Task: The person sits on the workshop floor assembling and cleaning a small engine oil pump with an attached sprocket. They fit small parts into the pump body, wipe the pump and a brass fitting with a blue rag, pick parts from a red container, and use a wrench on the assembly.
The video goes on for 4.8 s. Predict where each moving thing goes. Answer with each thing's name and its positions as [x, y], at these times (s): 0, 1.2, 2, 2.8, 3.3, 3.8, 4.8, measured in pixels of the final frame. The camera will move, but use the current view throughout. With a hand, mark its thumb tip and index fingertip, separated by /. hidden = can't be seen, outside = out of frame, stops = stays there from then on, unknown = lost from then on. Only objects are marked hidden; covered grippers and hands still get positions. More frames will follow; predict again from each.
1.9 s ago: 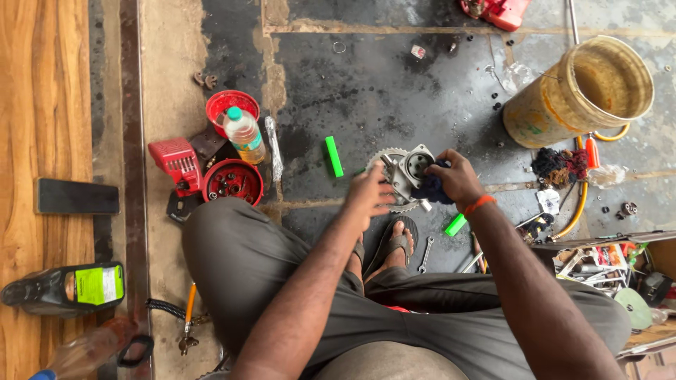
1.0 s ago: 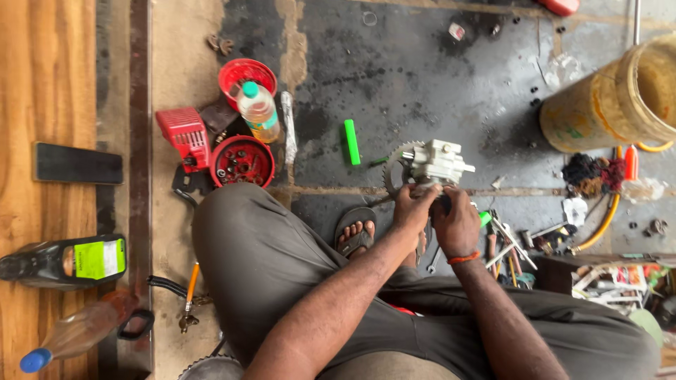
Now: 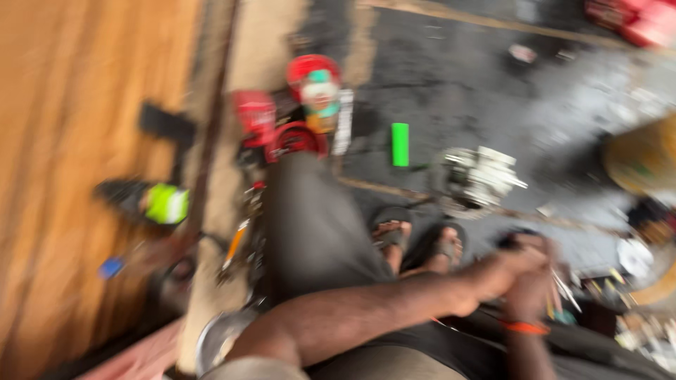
dark blue rag: [519, 242] [578, 254] [591, 213] [542, 204] [491, 210] [506, 223] [489, 207]
brass fitting: hidden hidden [394, 104] [490, 195] [487, 193] [469, 198] [480, 197]
left hand: [539, 257]/[550, 270] [291, 186]/[287, 182] [371, 78]/[414, 76] [482, 176]/[498, 180] [471, 176]/[490, 181] [466, 177]/[485, 186] [465, 187]/[464, 191]
right hand: [541, 250]/[520, 239] [599, 245]/[590, 239] [640, 200]/[609, 188] [564, 195]/[564, 200] [475, 217]/[495, 204] [529, 210]/[519, 204] [473, 228]/[479, 204]

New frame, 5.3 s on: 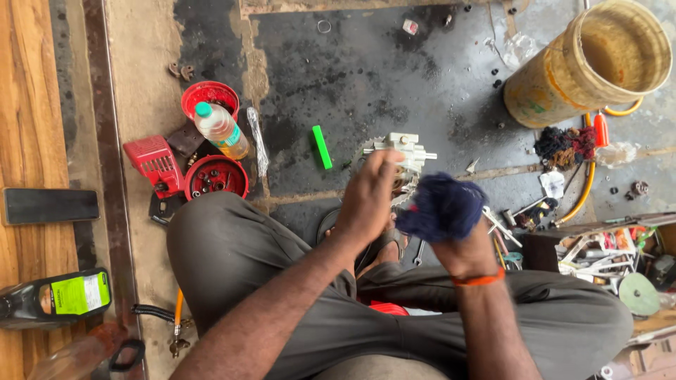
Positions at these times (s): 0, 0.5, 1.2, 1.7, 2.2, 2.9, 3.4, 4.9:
dark blue rag: [441, 208] [399, 210] [395, 224] [386, 240] [394, 224] [450, 209] [397, 227] [406, 251]
brass fitting: [400, 188] [397, 194] [394, 202] hidden hidden [386, 202] hidden [400, 194]
left hand: [387, 159]/[397, 159] [386, 167]/[384, 182] [385, 181]/[387, 197] [392, 202]/[396, 219] [397, 180]/[418, 186] [387, 173]/[409, 173] [390, 181]/[388, 189] [400, 162]/[410, 155]
right hand: [457, 185]/[442, 185] [399, 203]/[410, 201] [427, 221]/[418, 207] [392, 252]/[399, 227] [403, 244]/[416, 210] [452, 214]/[449, 195] [399, 240]/[406, 213] [424, 229]/[400, 224]

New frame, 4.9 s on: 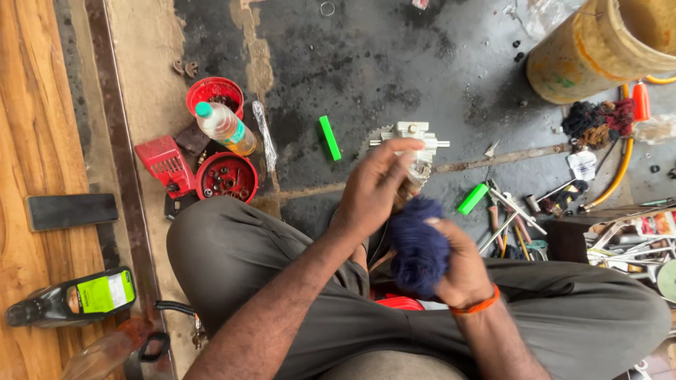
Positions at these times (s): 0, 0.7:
dark blue rag: [417, 245] [419, 196]
left hand: [405, 155]/[417, 145] [388, 161]/[399, 170]
right hand: [436, 221]/[410, 217] [398, 200]/[411, 188]

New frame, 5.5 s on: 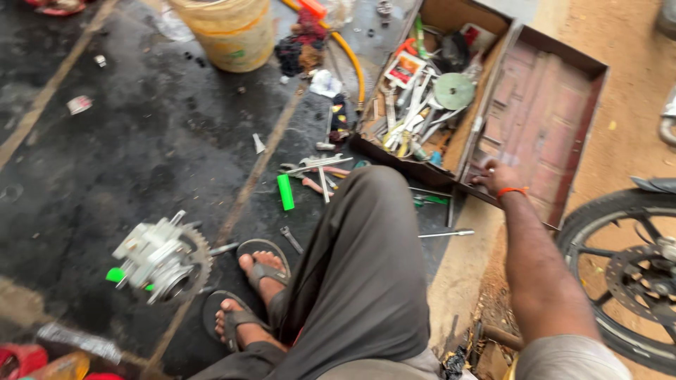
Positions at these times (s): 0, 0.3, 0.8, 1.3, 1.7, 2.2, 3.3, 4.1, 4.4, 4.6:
brass fitting: hidden outside [81, 350] [143, 332] [155, 321] [198, 318] [175, 298] [174, 304] stops
small silver ring: hidden hidden hidden [189, 308] [218, 282] hidden hidden hidden hidden hidden
small black seal ring: hidden hidden hidden [184, 272] [210, 268] hidden hidden hidden hidden hidden
left hand: [9, 367]/[40, 345] outside [50, 336]/[78, 315] [154, 314]/[142, 301] [164, 303]/[169, 294] [190, 299]/[200, 292] [144, 303]/[169, 291] [144, 309]/[172, 299] stops
right hand: [467, 180]/[479, 170] [479, 157]/[475, 163] [386, 136]/[379, 139] [188, 274]/[178, 284] [213, 265]/[203, 268] [208, 289]/[210, 289] [177, 304]/[180, 294] [178, 358]/[159, 319] [180, 363]/[156, 314] [187, 353]/[167, 310]

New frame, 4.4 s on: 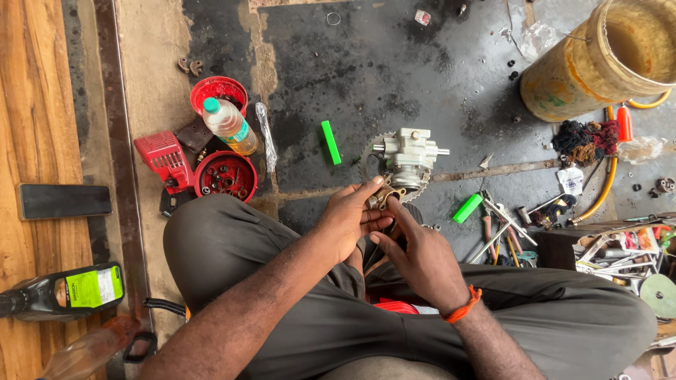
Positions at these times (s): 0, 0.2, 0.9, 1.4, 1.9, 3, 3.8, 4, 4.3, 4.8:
brass fitting: [386, 197] [382, 197] [372, 200] [373, 198] [381, 204] [385, 203] [374, 207] [369, 207] [369, 208] [376, 204]
small silver ring: hidden hidden [414, 221] [412, 225] [410, 220] [387, 203] hidden hidden hidden hidden
left hand: [376, 179]/[381, 192] [373, 179]/[379, 191] [362, 183]/[373, 196] [368, 180]/[381, 199] [375, 184]/[382, 205] [379, 183]/[388, 202] [368, 189]/[375, 204] [365, 188]/[373, 206] [367, 188]/[374, 204] [374, 186]/[381, 202]
right hand: [376, 240]/[391, 195] [384, 240]/[396, 200] [418, 223]/[406, 209] [411, 216]/[402, 222] [411, 218]/[404, 212] [391, 205]/[400, 199] [408, 213]/[399, 208] [394, 210]/[393, 200] [387, 207]/[395, 200] [385, 208]/[394, 198]

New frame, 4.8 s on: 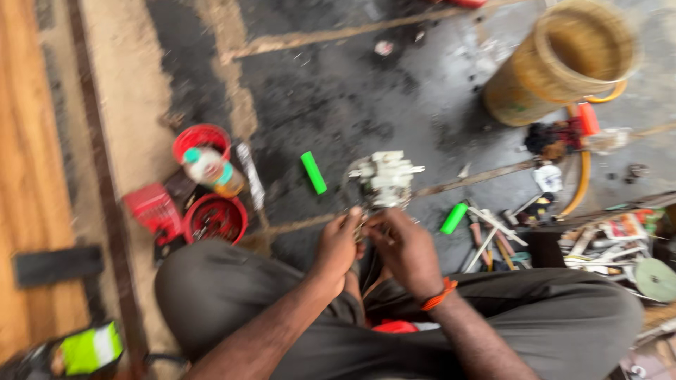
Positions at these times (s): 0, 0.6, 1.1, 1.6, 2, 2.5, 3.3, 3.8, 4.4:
small black seal ring: hidden hidden hidden hidden hidden [402, 232] [368, 227] hidden hidden
left hand: [355, 212]/[365, 226] [365, 213]/[359, 218] [365, 214]/[360, 219] [367, 211]/[362, 218] [365, 209]/[365, 221] [355, 206]/[368, 222] [358, 210]/[368, 224] [361, 207]/[361, 218] [366, 210]/[357, 214]
right hand: [366, 233]/[373, 222] [374, 235]/[380, 222] [370, 237]/[378, 224] [371, 231]/[378, 222] [377, 233]/[379, 221] [411, 241]/[401, 227] [372, 228]/[375, 219] [372, 230]/[376, 211] [371, 237]/[374, 222]

